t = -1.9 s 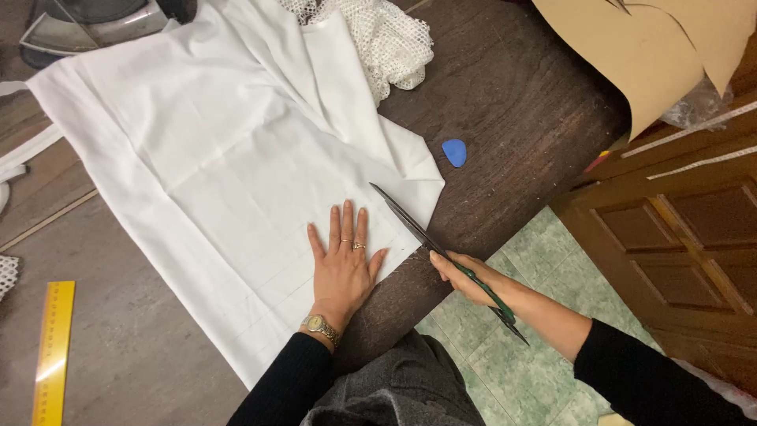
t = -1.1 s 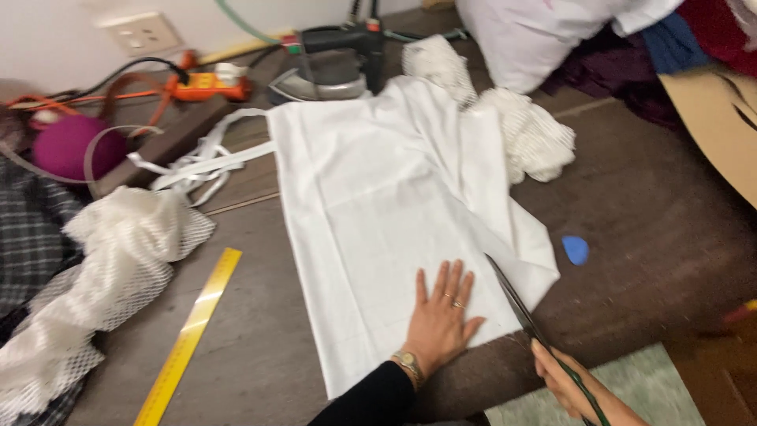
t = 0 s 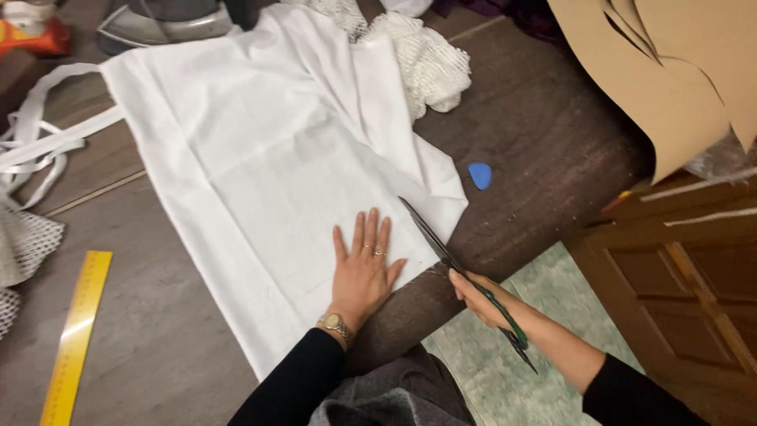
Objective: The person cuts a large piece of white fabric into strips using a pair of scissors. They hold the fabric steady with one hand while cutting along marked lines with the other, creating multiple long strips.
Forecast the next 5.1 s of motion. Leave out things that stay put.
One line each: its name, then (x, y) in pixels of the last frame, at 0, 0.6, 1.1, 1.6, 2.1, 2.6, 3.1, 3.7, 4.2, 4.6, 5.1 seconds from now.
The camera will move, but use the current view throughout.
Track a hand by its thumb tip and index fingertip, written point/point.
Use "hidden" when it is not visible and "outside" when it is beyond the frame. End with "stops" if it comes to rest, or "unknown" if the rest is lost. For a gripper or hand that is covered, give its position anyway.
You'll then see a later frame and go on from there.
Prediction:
large green-handled scissors: (457, 270) (460, 271) (455, 264) (453, 264) (463, 260) (486, 230) (485, 181) (464, 149) (452, 144) stops
left hand: (406, 260)/(388, 219) (408, 259)/(392, 219) (408, 259)/(392, 219) (407, 259)/(391, 219) (407, 259)/(391, 219) (411, 257)/(393, 218) (437, 256)/(426, 235) (438, 257)/(423, 236) (428, 260)/(423, 239) stops
right hand: (458, 271)/(459, 296) (450, 273)/(457, 300) (448, 263)/(452, 288) (446, 262)/(451, 287) (464, 257)/(470, 291) (487, 221)/(503, 254) (487, 173)/(511, 199) (467, 145)/(491, 156) (459, 145)/(456, 153) (461, 145)/(462, 151) (458, 131)/(458, 148)

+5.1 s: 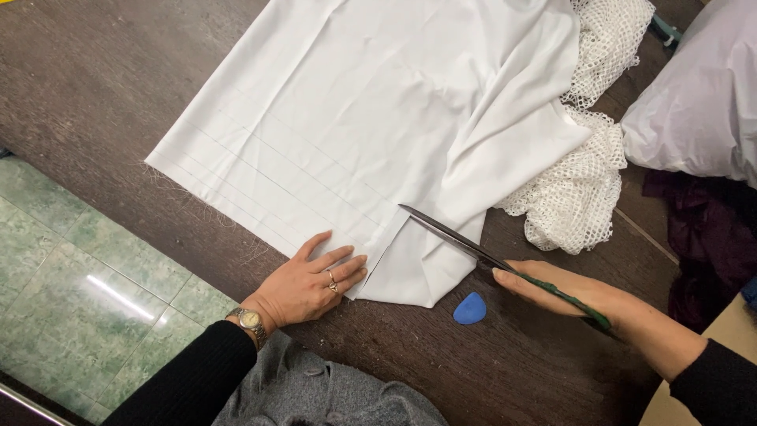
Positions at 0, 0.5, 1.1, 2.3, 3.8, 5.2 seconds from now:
large green-handled scissors: (493, 262) (492, 262) (483, 256) (475, 254) (454, 243) (431, 229)
right hand: (502, 264)/(486, 273) (497, 269)/(495, 276) (478, 261)/(470, 269) (472, 258)/(463, 259) (442, 252)/(465, 273) (419, 236)/(451, 264)

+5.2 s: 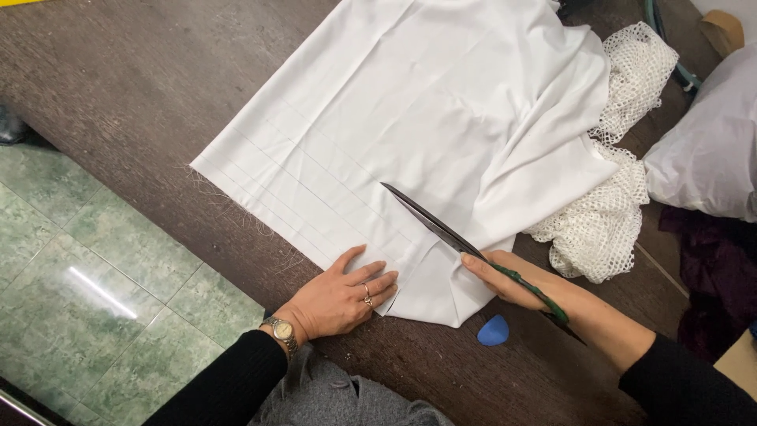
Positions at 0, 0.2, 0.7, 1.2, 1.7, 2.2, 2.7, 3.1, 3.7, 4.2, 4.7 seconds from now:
large green-handled scissors: (470, 251) (474, 254) (463, 243) (457, 237) (458, 241) (441, 226) (445, 222) (424, 212) (424, 210) (411, 199) (407, 196)
left hand: (374, 307)/(393, 290) (374, 306)/(398, 288) (379, 255)/(326, 185) (380, 258)/(328, 187) (380, 258)/(328, 188) (380, 256)/(328, 187) (381, 255)/(329, 187) (380, 254)/(328, 186) (373, 251)/(318, 178) (330, 204)/(270, 136) (329, 203)/(270, 136)
right hand: (460, 257)/(487, 286) (471, 259)/(487, 298) (458, 240)/(477, 279) (450, 237)/(466, 271) (455, 244)/(471, 281) (431, 225)/(448, 257) (428, 218)/(452, 255) (413, 211)/(435, 243) (416, 208)/(438, 250) (402, 197)/(423, 226) (403, 193)/(427, 229)

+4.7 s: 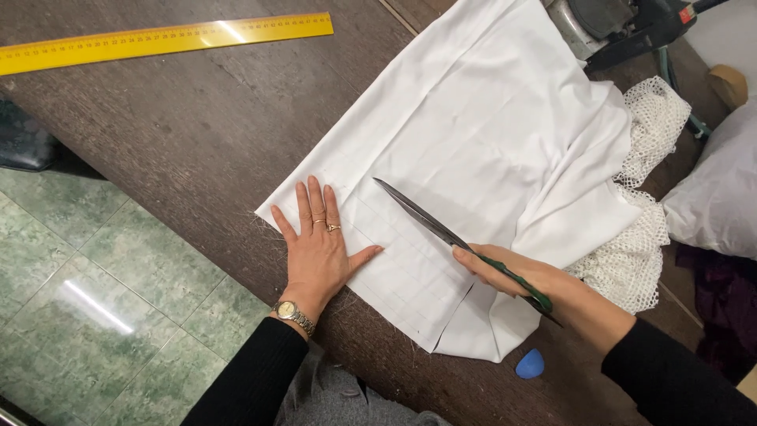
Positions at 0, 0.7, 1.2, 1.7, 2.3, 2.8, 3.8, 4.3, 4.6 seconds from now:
large green-handled scissors: (458, 244) (440, 227) (419, 210) (424, 213) (407, 198) (500, 229) (562, 364) (559, 354) (552, 350)
large white fabric: (473, 166) (473, 166) (473, 166) (473, 166) (473, 166) (473, 166) (488, 136) (530, 132) (657, 123)
left hand: (381, 248)/(328, 186) (382, 248)/(327, 186) (383, 247)/(327, 186) (384, 245)/(329, 186) (385, 244)/(331, 184) (382, 251)/(329, 188) (435, 75)/(408, 56) (473, 69)/(458, 72) (597, 51)/(606, 5)
right hand: (456, 243)/(475, 275) (432, 230)/(454, 255) (410, 212)/(429, 240) (418, 213)/(439, 245) (395, 199)/(417, 229) (482, 245)/(494, 264) (548, 369)/(547, 375) (541, 361)/(552, 373) (538, 359)/(549, 371)

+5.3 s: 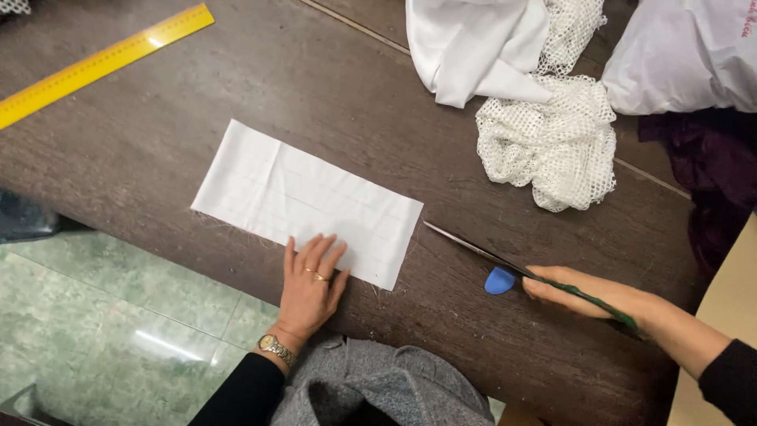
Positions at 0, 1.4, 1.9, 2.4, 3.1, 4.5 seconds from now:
left hand: (347, 270)/(343, 245) (379, 309)/(387, 279) (379, 310)/(388, 278) (378, 307)/(385, 277) (380, 311)/(390, 280) (387, 307)/(395, 273)
right hand: (523, 285)/(532, 299) (527, 274)/(530, 308) (529, 274)/(532, 311) (525, 272)/(524, 309) (521, 270)/(522, 308) (517, 268)/(521, 305)

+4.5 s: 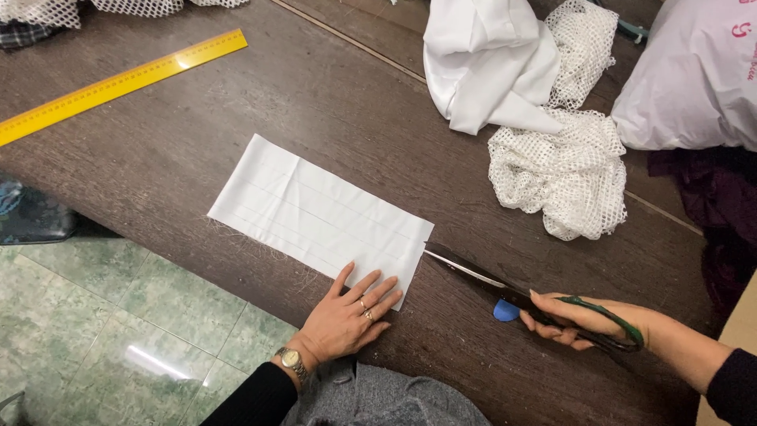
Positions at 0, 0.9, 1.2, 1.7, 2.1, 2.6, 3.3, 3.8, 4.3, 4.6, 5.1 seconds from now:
large green-handled scissors: (520, 299) (519, 296) (520, 295) (503, 286) (496, 283) (495, 282) (495, 281) (476, 272) (477, 272) (467, 266) (456, 262)
left hand: (392, 325)/(403, 290) (401, 303)/(410, 270) stops
right hand: (526, 291)/(530, 331) (526, 290)/(528, 331) (534, 286)/(524, 329) (510, 291)/(515, 321) (496, 289)/(498, 295) (491, 288)/(509, 305) (489, 287)/(501, 306) (470, 282)/(480, 272) (473, 281)/(485, 288) (459, 272)/(470, 277) (446, 269)/(458, 258)

